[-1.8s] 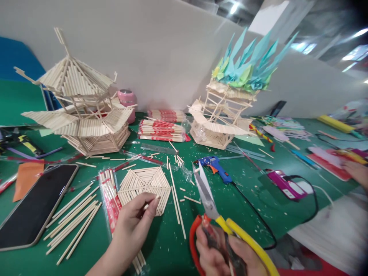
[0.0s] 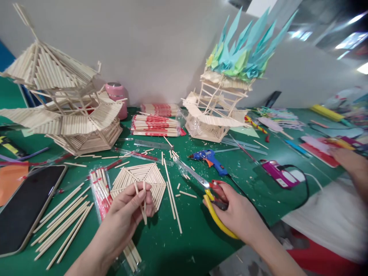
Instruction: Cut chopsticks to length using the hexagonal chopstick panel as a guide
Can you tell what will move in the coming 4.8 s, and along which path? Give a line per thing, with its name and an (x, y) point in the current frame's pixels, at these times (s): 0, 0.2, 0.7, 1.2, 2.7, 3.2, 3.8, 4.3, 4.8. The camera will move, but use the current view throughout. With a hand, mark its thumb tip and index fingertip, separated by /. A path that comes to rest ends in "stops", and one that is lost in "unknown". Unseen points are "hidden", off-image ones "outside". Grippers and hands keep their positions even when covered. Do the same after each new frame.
long wooden chopstick: (173, 196) (173, 196) (173, 196) (173, 196) (173, 196) (173, 196) (173, 196) (177, 201) (167, 228)
short chopstick length: (171, 201) (171, 201) (171, 201) (169, 193) hidden hidden hidden hidden hidden
pair of cut chopstick pieces: (142, 201) (141, 199) (144, 210) (146, 215) (77, 202) hidden hidden hidden hidden
left hand: (148, 189)/(152, 188) (147, 189)/(149, 185) (152, 194)/(156, 193) (153, 198)/(157, 197) (78, 203)/(82, 211) (77, 204)/(78, 197) (109, 211)/(114, 202) (82, 224)/(78, 231) (78, 218)/(78, 228)
right hand: (207, 198)/(211, 190) (216, 196)/(219, 189) (187, 206)/(180, 199) (178, 199)/(173, 200) unknown

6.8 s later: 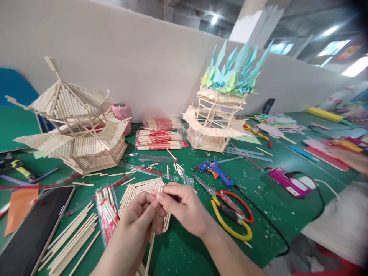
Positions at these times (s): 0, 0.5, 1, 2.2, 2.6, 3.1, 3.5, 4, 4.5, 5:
red and yellow handled scissors: (220, 200) (220, 200) (220, 200) (220, 200) (220, 200) (221, 201) (231, 214) (196, 221) (191, 221) (192, 227)
long wooden chopstick: (153, 230) (153, 242) (165, 228) (158, 202) (155, 199) (158, 197) (158, 192) (161, 195) (164, 199) (169, 204)
short chopstick length: (159, 196) (159, 207) (175, 197) (200, 185) (185, 211) stops
left hand: (164, 197)/(160, 208) (167, 200)/(165, 208) (174, 210)/(177, 220) (165, 200)/(162, 211) (162, 197)/(161, 202) (162, 197)/(163, 206) (159, 197)/(163, 204) (158, 200)/(162, 205) (164, 205)/(165, 214) (164, 211)/(169, 220)
right hand: (159, 192)/(159, 214) (160, 186)/(162, 204) (179, 169)/(174, 178) (200, 161)/(192, 170) (198, 187)/(195, 190) (231, 216)/(226, 200) (228, 222)/(223, 206) (200, 244)/(196, 206) (195, 247)/(190, 208) (195, 249)/(190, 221)

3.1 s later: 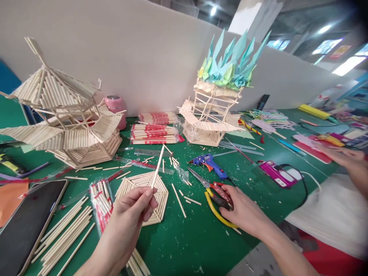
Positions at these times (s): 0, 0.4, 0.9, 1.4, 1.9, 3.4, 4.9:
red and yellow handled scissors: (214, 192) (223, 203) (189, 210) (185, 209) (186, 216) (185, 221) (185, 225)
long wooden chopstick: (152, 188) (153, 184) (155, 186) (158, 190) (163, 195) (165, 195) (165, 197)
left hand: (157, 188)/(158, 196) (154, 187)/(158, 195) (153, 190)/(157, 195) (159, 195)/(159, 204) (158, 201)/(163, 209) (160, 203)/(161, 212) (160, 204)/(159, 217)
right hand: (224, 206)/(219, 191) (220, 210)/(216, 196) (193, 231)/(190, 197) (188, 234)/(184, 198) (188, 236)/(184, 210) (182, 245)/(179, 217) (180, 247)/(178, 216)

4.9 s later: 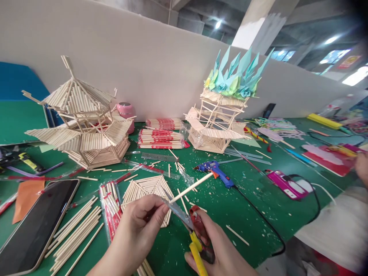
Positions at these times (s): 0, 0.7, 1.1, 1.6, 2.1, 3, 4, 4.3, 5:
red and yellow handled scissors: (193, 229) (194, 230) (193, 230) (193, 228) (193, 229) (192, 229) (193, 228) (193, 233) (220, 205)
long wooden chopstick: (174, 200) (173, 200) (173, 199) (173, 199) (172, 200) (172, 202) (172, 200) (172, 203) (158, 181)
left hand: (169, 206)/(168, 220) (172, 204)/(168, 220) (170, 200)/(166, 220) (171, 200)/(167, 220) (170, 202)/(167, 219) (170, 203)/(167, 217) (172, 204)/(167, 217) (169, 206)/(168, 218) (156, 187)/(156, 196)
right hand: (188, 252)/(185, 221) (188, 255)/(186, 227) (186, 255)/(186, 228) (187, 252)/(187, 225) (187, 257)/(189, 235) (187, 254)/(189, 230) (187, 251)/(188, 228) (188, 256)/(191, 236) (224, 214)/(226, 200)

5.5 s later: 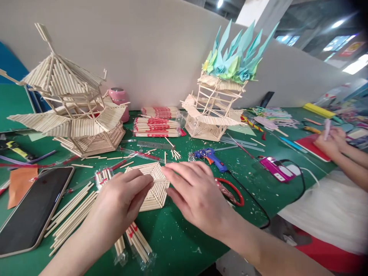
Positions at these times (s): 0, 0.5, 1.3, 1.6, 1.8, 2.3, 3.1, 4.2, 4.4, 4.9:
long wooden chopstick: (156, 176) (144, 168) (127, 160) (91, 172) (87, 190) (87, 199) (105, 233) (136, 216) (139, 202) (146, 172)
cut chopstick half: hidden hidden (166, 168) (175, 169) (171, 181) (158, 198) (117, 220) (139, 214) (143, 198) (153, 167)
left hand: (150, 185)/(156, 190) (139, 176)/(143, 180) (127, 168)/(130, 166) (90, 178)/(90, 177) (89, 196)/(88, 199) (94, 204)/(92, 201) (120, 194)/(120, 193) (136, 191)/(136, 187) (142, 207)/(145, 192) (138, 186)/(142, 198)
right hand: (169, 186)/(160, 172) (151, 168)/(153, 173) (175, 169)/(163, 174) (179, 172)/(173, 173) (175, 186)/(169, 185) (158, 198)/(152, 200) (115, 206)/(120, 214) (133, 200)/(136, 213) (147, 213)/(149, 221) (162, 180)/(160, 182)

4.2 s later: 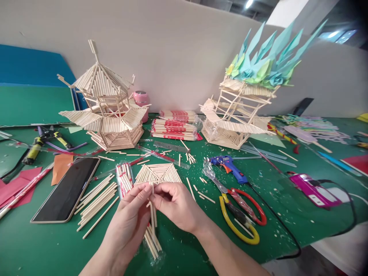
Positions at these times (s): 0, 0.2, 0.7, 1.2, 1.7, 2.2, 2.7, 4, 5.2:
long wooden chopstick: (152, 211) (155, 198) (163, 170) (182, 186) (176, 197) (176, 198) (178, 202) (173, 204) (167, 195)
cut chopstick half: (155, 209) (160, 195) (170, 167) (185, 175) (179, 192) (178, 191) (181, 191) (175, 200) (168, 192)
left hand: (153, 187)/(153, 183) (158, 203)/(161, 190) (155, 183)/(158, 194) (186, 186)/(188, 206) (181, 194)/(186, 203) (180, 195)/(184, 205) (184, 199)/(186, 208) (179, 194)/(182, 199) (173, 188)/(175, 189)
right hand: (150, 195)/(152, 208) (161, 210)/(163, 218) (179, 180)/(176, 182) (179, 177)/(178, 191) (174, 183)/(172, 193) (173, 185)/(173, 196) (179, 179)/(178, 189) (194, 174)/(187, 170) unknown

